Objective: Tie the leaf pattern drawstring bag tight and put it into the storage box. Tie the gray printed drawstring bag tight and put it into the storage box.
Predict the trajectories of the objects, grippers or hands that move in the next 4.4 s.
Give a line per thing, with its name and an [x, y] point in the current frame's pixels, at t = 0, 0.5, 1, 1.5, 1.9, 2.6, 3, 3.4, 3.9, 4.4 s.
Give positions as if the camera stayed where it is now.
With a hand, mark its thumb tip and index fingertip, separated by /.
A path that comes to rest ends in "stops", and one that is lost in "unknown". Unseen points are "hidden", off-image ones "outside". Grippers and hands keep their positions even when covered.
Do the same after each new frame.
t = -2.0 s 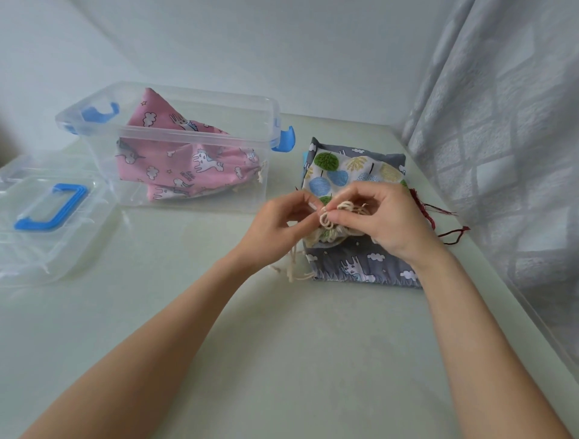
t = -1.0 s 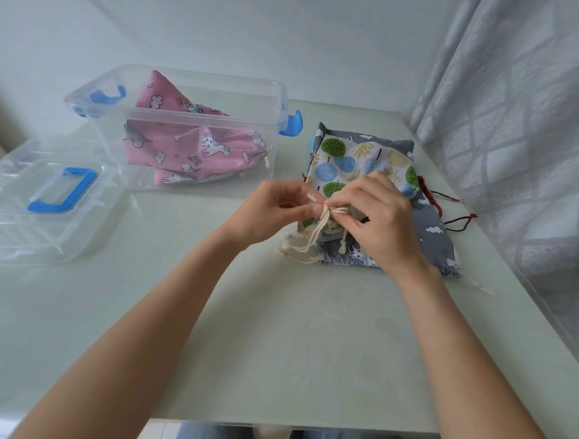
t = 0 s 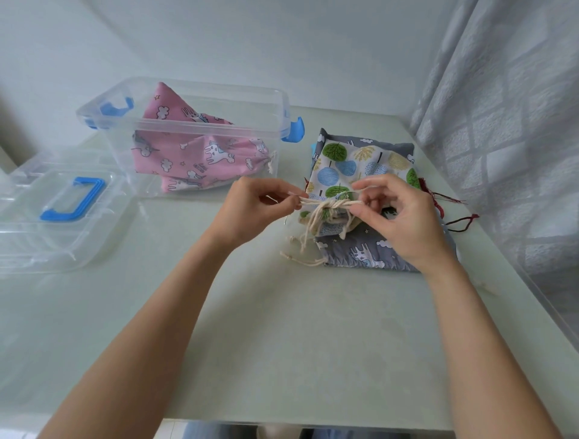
leaf pattern drawstring bag: [353, 177] [356, 183] [360, 177] [373, 172] [372, 185] [397, 163] [263, 13] [207, 112] [202, 157] [202, 157]
left hand: [293, 199]/[306, 195] [280, 209]/[293, 203] [298, 195]/[308, 195] [331, 167]/[337, 161] [362, 173]/[344, 145] [363, 145]/[364, 88] outside [163, 73]/[168, 57] [170, 63]/[178, 63] [341, 255]/[336, 223]
right hand: [350, 208]/[352, 189] [362, 225]/[358, 218] [333, 245]/[331, 194] [397, 180]/[399, 164] [370, 166]/[372, 153] [414, 125]/[415, 97] outside [222, 74]/[218, 50] [214, 89]/[211, 90] [376, 201]/[368, 201]

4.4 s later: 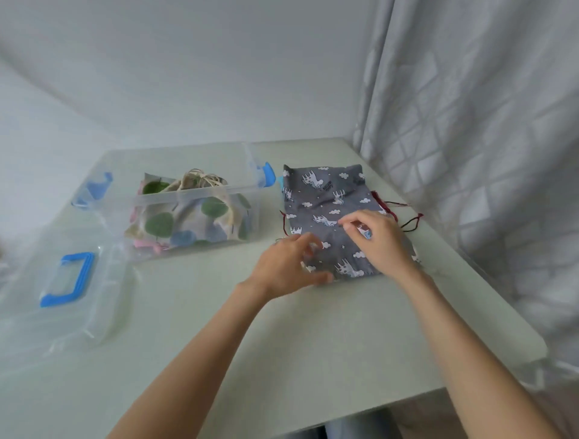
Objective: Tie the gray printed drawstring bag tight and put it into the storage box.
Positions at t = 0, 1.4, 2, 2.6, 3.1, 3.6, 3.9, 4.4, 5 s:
gray unicorn print drawstring bag: [330, 213] [336, 225] [339, 202] [331, 214] [331, 214] [329, 213] [323, 210] [310, 210] [321, 204]
left hand: [331, 274]/[320, 248] [291, 279]/[295, 277] [220, 215]/[241, 225] [262, 239]/[248, 252] [292, 259]/[284, 258] [274, 249]/[275, 251] [249, 228]/[259, 213] [238, 218]/[227, 201] [264, 234]/[279, 225]
right hand: [347, 224]/[340, 225] [362, 228]/[359, 230] [408, 218]/[399, 215] [408, 219]/[409, 230] [341, 250]/[349, 256] [362, 242]/[366, 247] [346, 224]/[340, 224] [239, 239]/[238, 250] [306, 247]/[303, 246]

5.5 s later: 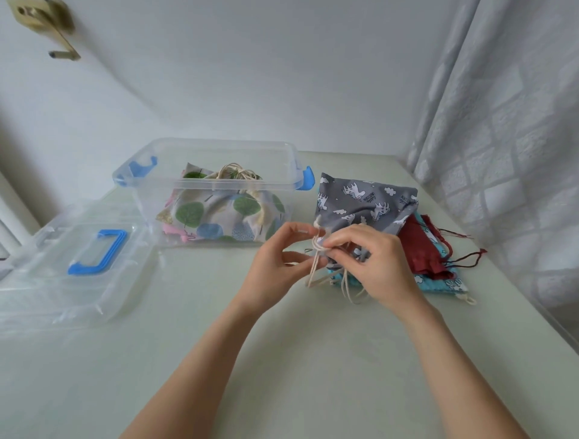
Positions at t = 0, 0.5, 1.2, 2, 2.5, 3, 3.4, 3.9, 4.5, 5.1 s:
gray unicorn print drawstring bag: [364, 206] [362, 213] [364, 222] [362, 218] [365, 217] [362, 217] [362, 220] [363, 215] [366, 214] [364, 220]
left hand: [327, 259]/[318, 236] [280, 230]/[280, 218] [317, 269]/[312, 270] [311, 260]/[299, 263] [320, 254]/[307, 258] [329, 275]/[342, 265] [330, 277]/[344, 242] [338, 263]/[336, 247] [345, 281]/[338, 238] [342, 259]/[344, 252]
right hand: [326, 248]/[324, 242] [377, 221]/[374, 222] [422, 246]/[431, 245] [376, 255]/[380, 265] [372, 239]/[371, 245] [347, 251]/[344, 245] [338, 253]/[332, 259] [342, 243]/[340, 264] [344, 243]/[341, 254] [348, 264]/[345, 260]

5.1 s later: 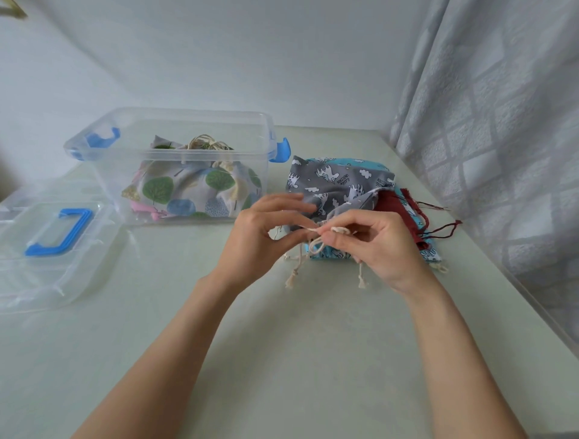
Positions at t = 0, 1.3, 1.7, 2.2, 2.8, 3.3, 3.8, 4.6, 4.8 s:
gray unicorn print drawstring bag: [337, 188] [325, 204] [329, 205] [330, 203] [328, 201] [329, 209] [337, 205] [337, 218] [334, 215]
left hand: [316, 230]/[318, 223] [299, 254]/[304, 244] [279, 237]/[295, 224] [297, 233]/[304, 232] [264, 201]/[273, 196] [261, 221]/[269, 220] [290, 217]/[295, 212] [302, 220]/[283, 201] [297, 221]/[290, 200]
right hand: [320, 234]/[318, 230] [313, 242]/[311, 240] [316, 241]/[317, 238] [314, 240]/[313, 232] [343, 214]/[353, 193] [350, 239]/[352, 229] [304, 276]/[302, 217] [333, 201]/[337, 182] [336, 209]/[343, 181]

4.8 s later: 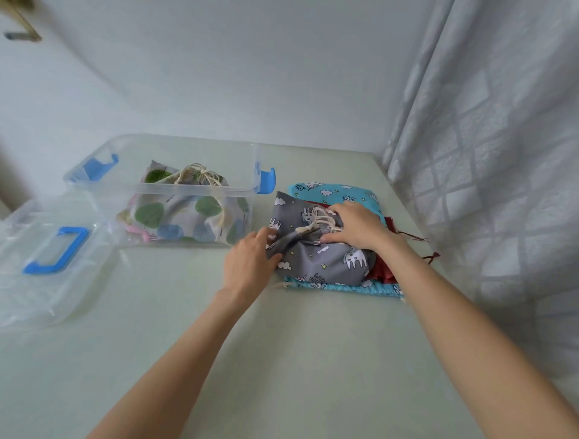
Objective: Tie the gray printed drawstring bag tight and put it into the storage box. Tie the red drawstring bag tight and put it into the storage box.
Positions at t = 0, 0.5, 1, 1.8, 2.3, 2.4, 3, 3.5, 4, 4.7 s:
gray unicorn print drawstring bag: [315, 244] [312, 212] [164, 112] [183, 185] stops
red satin drawstring bag: [382, 267] [382, 267] [382, 267] [382, 267] [382, 267] [382, 267] [340, 246] [322, 260] [320, 260] [301, 262]
left hand: [278, 250]/[273, 229] [263, 226]/[250, 228] [111, 131]/[87, 100] [152, 134]/[157, 122] [290, 261]/[306, 248] [292, 258]/[309, 245] [292, 251]/[291, 247] [259, 278]/[265, 255] [260, 263]/[254, 273] [226, 242]/[222, 252]
right hand: [318, 239]/[327, 211] [333, 205]/[346, 169] [188, 100]/[184, 72] [203, 142]/[196, 133] [362, 265]/[345, 253] [382, 271]/[360, 252] [379, 276]/[380, 254] [388, 286]/[372, 261] [379, 281]/[379, 267] [373, 265]/[374, 273]

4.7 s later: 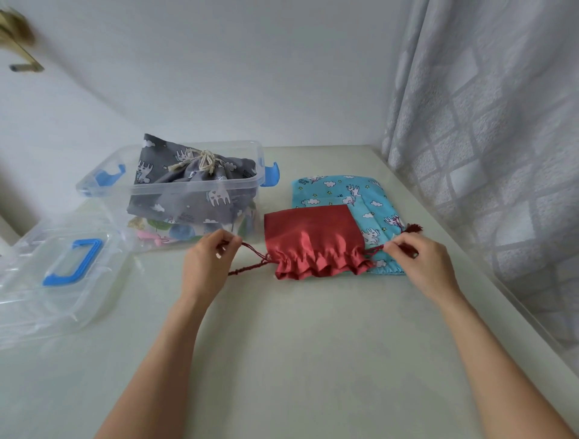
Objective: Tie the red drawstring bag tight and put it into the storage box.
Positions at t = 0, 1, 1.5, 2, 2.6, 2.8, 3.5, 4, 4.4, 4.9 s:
red satin drawstring bag: [315, 240] [305, 242] [304, 241] [301, 244] [305, 243] [303, 238] [297, 247] [297, 249] [298, 262] [297, 274]
left hand: [238, 235]/[235, 246] [272, 268]/[268, 261] [259, 253]/[255, 257] [271, 263]/[272, 266] [256, 242]/[260, 240] [256, 239]/[260, 230] [271, 251]/[276, 245] [276, 243]/[286, 239] [280, 251]/[287, 243] [281, 251]/[286, 240]
right hand: [386, 245]/[388, 253] [352, 250]/[361, 258] [350, 256]/[363, 261] [343, 245]/[348, 254] [269, 238]/[272, 236] [259, 270]/[263, 253] [287, 238]/[275, 236] [289, 246]/[282, 240] [295, 244]/[287, 232] [284, 242]/[281, 234]

